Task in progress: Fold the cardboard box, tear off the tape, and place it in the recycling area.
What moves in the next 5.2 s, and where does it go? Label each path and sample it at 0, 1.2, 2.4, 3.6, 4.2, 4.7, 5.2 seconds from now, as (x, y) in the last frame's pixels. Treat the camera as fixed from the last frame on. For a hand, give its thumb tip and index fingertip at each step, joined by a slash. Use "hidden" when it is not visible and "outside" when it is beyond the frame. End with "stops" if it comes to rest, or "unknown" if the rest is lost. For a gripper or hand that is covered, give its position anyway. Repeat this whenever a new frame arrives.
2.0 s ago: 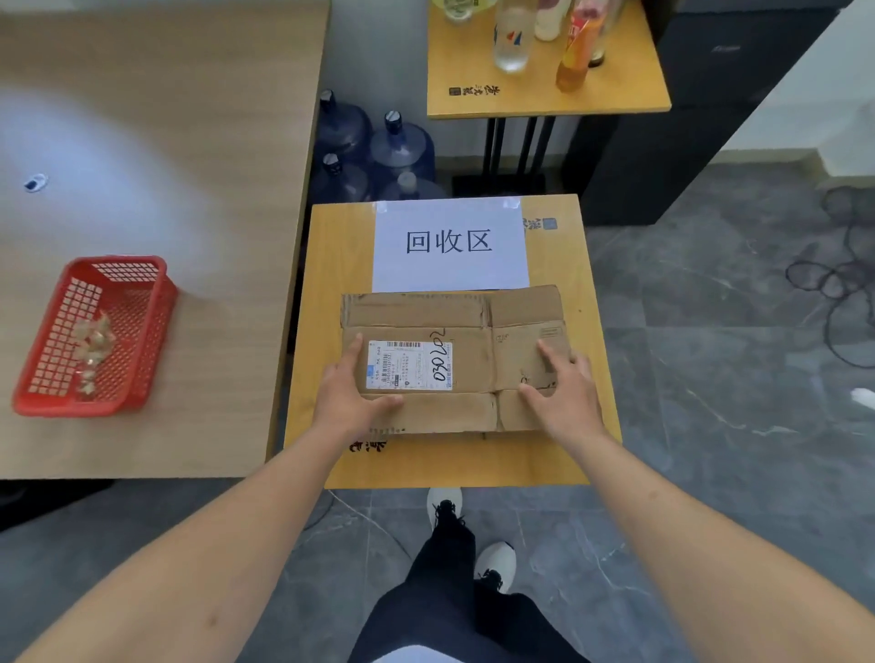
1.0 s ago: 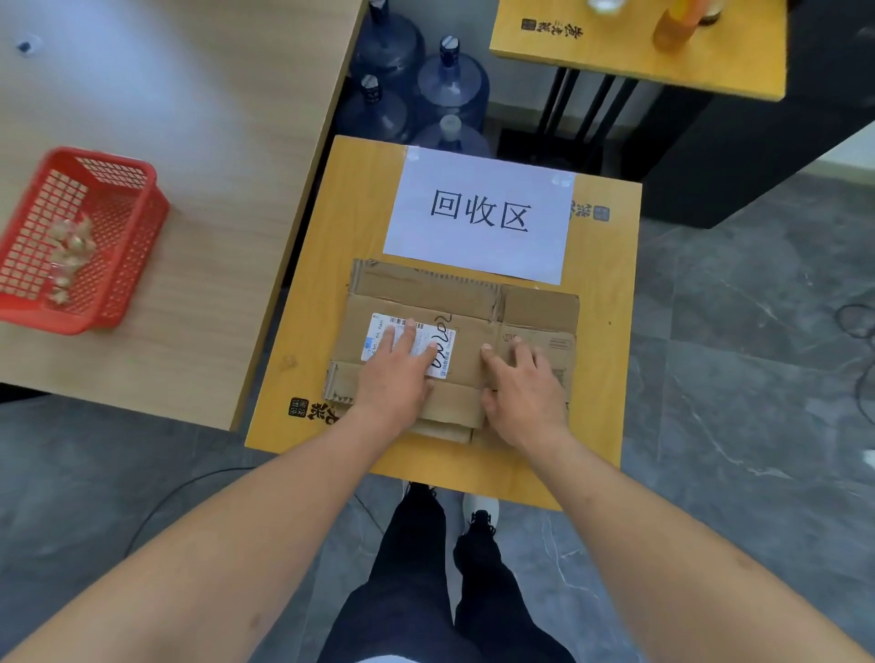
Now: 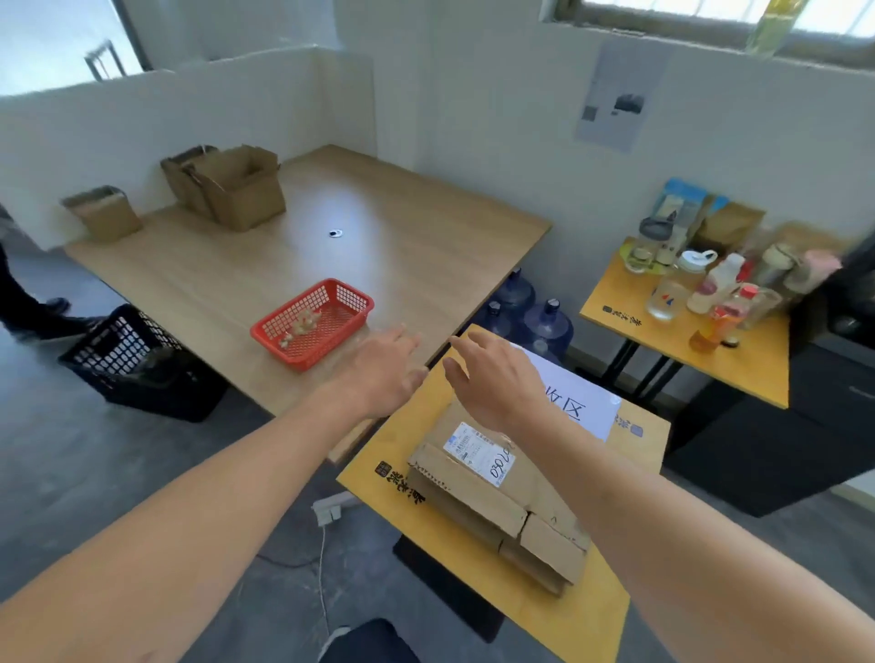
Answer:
small cardboard box with numbered label: (104, 215) (104, 215) (100, 203) (148, 221) (207, 257) (237, 278) (254, 284)
left hand: (425, 366)/(416, 331) (43, 212)/(44, 193) (61, 199)/(68, 198) (105, 192)/(119, 174) (148, 222)/(171, 214) (199, 248)/(220, 242) (217, 274)/(242, 254)
right hand: (448, 356)/(455, 347) (47, 206)/(74, 206) (65, 192)/(81, 189) (126, 215)/(141, 206) (174, 251)/(195, 238) (213, 275)/(232, 263) (222, 270)/(234, 261)

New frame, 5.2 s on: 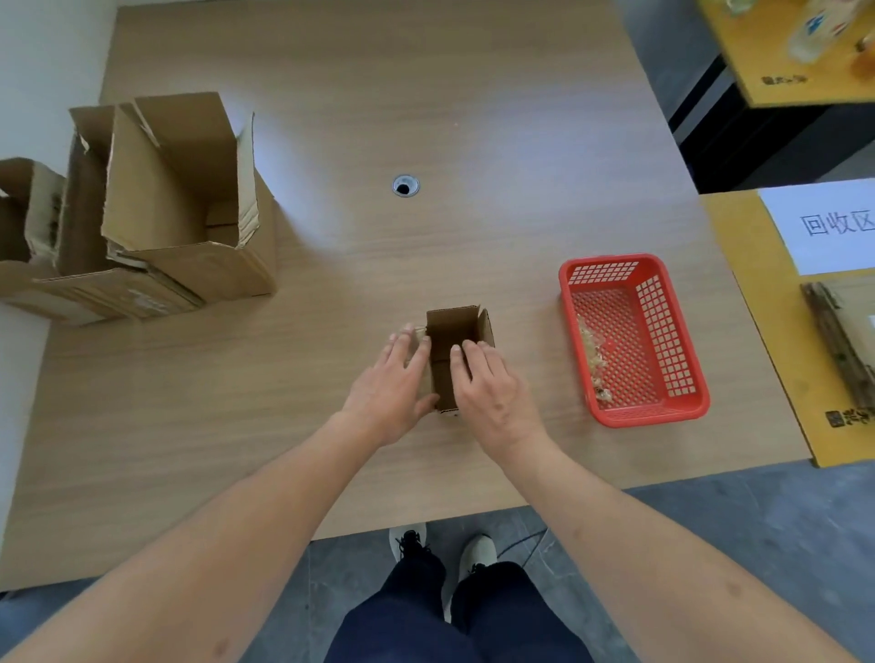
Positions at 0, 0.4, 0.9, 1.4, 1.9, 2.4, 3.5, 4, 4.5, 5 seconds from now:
small cardboard box with numbered label: (455, 355) (468, 363) (460, 375) (410, 364) (409, 388) (423, 377) (416, 382) (412, 386) stops
left hand: (438, 393)/(424, 333) (430, 368)/(428, 329) (380, 397)/(410, 341) (356, 369)/(349, 332) (410, 388)/(412, 352) (427, 377)/(417, 339) (421, 385)/(417, 348) (419, 387)/(416, 350) (427, 394)/(417, 350) (423, 398)/(415, 353)
right hand: (477, 386)/(464, 355) (440, 422)/(461, 357) (423, 461)/(447, 419) (431, 364)/(419, 360) (452, 398)/(459, 396) (451, 394)/(444, 407) (453, 384)/(449, 374) (450, 387)/(448, 383) (452, 388)/(451, 380) (459, 368)/(454, 364)

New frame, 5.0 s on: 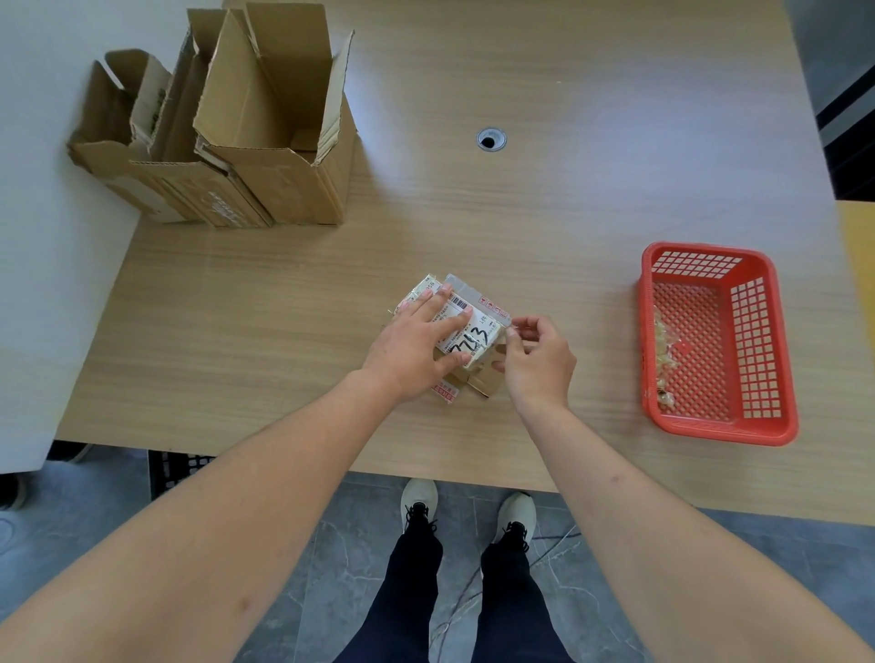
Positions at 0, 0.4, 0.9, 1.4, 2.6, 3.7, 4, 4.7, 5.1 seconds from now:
small cardboard box with numbered label: (458, 332) (451, 333) (447, 331) (446, 334) (459, 339) (482, 333) stops
left hand: (466, 353)/(467, 305) (458, 356)/(463, 312) (445, 355)/(459, 312) (446, 360)/(462, 315) (468, 348)/(469, 304) (485, 339)/(481, 299) (490, 340)/(482, 299) stops
right hand: (511, 331)/(506, 325) (501, 343)/(486, 325) (500, 341)/(506, 346) (514, 348)/(518, 350) (518, 336)/(521, 331) (517, 315)/(510, 306) (496, 331)/(507, 325) (525, 330)/(523, 329) (512, 321)/(504, 306)

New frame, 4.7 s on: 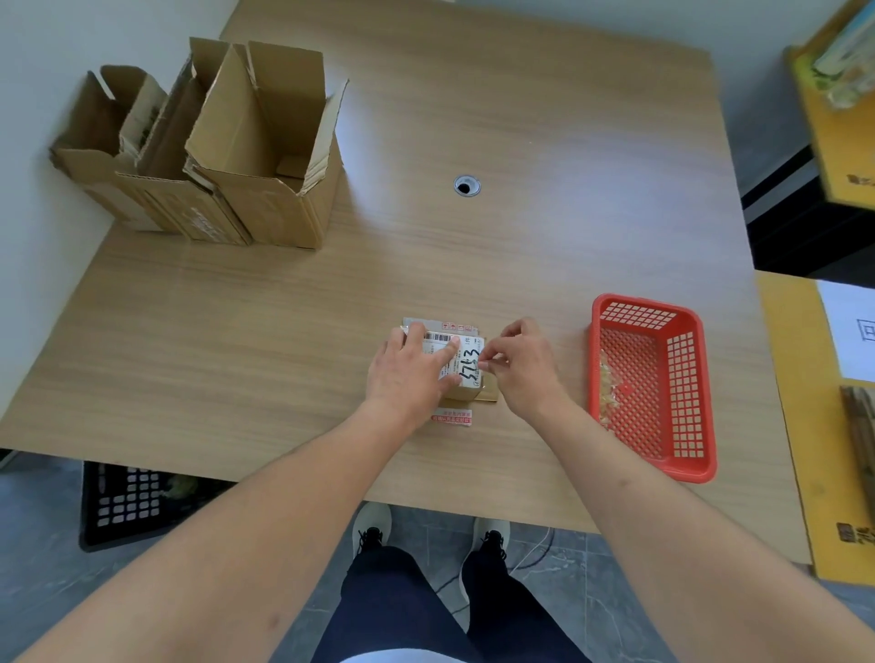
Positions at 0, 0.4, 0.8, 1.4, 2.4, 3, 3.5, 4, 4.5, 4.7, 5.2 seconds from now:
left hand: (458, 370)/(453, 334) (456, 370)/(452, 335) (458, 371)/(453, 333) (453, 375)/(453, 334) (457, 376)/(457, 334) (458, 377)/(456, 335) (459, 379)/(459, 335) (458, 379)/(461, 329) (462, 374)/(464, 326) (469, 356)/(467, 315) (474, 344)/(465, 317)
right hand: (486, 364)/(483, 364) (474, 355)/(467, 341) (470, 371)/(468, 357) (479, 367)/(477, 371) (494, 375)/(486, 366) (487, 392)/(478, 389) (472, 387)/(479, 384) (486, 388)/(483, 385) (489, 375)/(490, 374) (496, 356)/(495, 359) (509, 349)/(503, 349)

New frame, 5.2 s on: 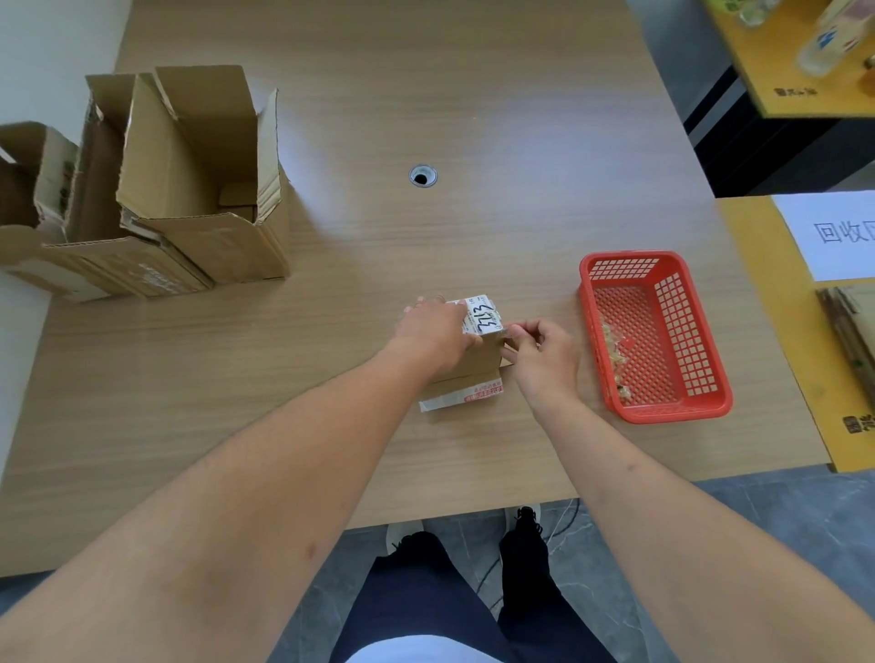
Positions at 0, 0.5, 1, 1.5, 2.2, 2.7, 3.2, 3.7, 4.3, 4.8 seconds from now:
small cardboard box with numbered label: (462, 347) (463, 346) (471, 349) (530, 357) (545, 348) (546, 349) (545, 359) (508, 352) stops
scrap of clear tape: hidden (509, 331) (522, 341) (603, 335) (627, 343) (626, 344) hidden hidden hidden hidden
left hand: (478, 336)/(459, 311) (479, 335)/(459, 309) (485, 341)/(461, 318) (536, 375)/(512, 328) (553, 367)/(525, 324) (557, 367)/(525, 321) (544, 363)/(515, 328) (507, 358)/(517, 329) (515, 362)/(512, 330) (518, 361)/(513, 329)
right hand: (513, 333)/(507, 334) (504, 326)/(502, 329) (528, 340)/(524, 341) (599, 332)/(609, 334) (635, 351)/(632, 342) (630, 344)/(637, 356) (567, 356)/(566, 352) (538, 357)/(534, 369) (543, 368)/(551, 365) (554, 362)/(552, 354)

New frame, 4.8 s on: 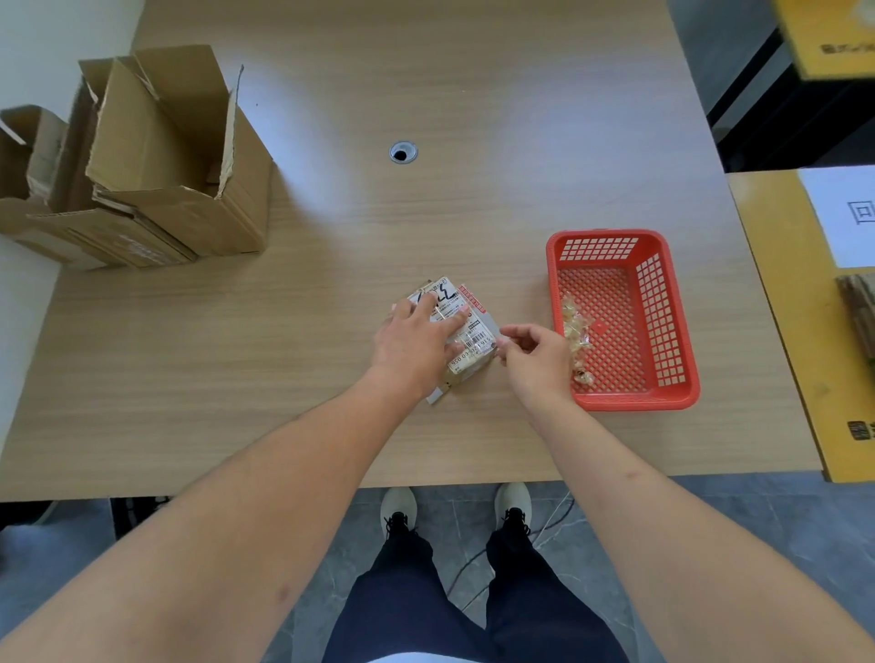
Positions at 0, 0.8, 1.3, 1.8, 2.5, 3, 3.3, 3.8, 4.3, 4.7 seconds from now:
left hand: (461, 339)/(463, 307) (456, 339)/(461, 307) (460, 346)/(488, 320) (454, 348)/(489, 317) (469, 345)/(479, 314) (459, 349)/(480, 317) (456, 342)/(472, 307) (458, 334)/(469, 298) stops
right hand: (502, 342)/(501, 334) (500, 345)/(496, 341) (493, 342)/(498, 325) (499, 350)/(497, 342) (502, 340)/(509, 343) (482, 336)/(495, 342) (486, 329)/(496, 340) (491, 324)/(510, 309) (474, 323)/(482, 322) (491, 341)/(486, 342)

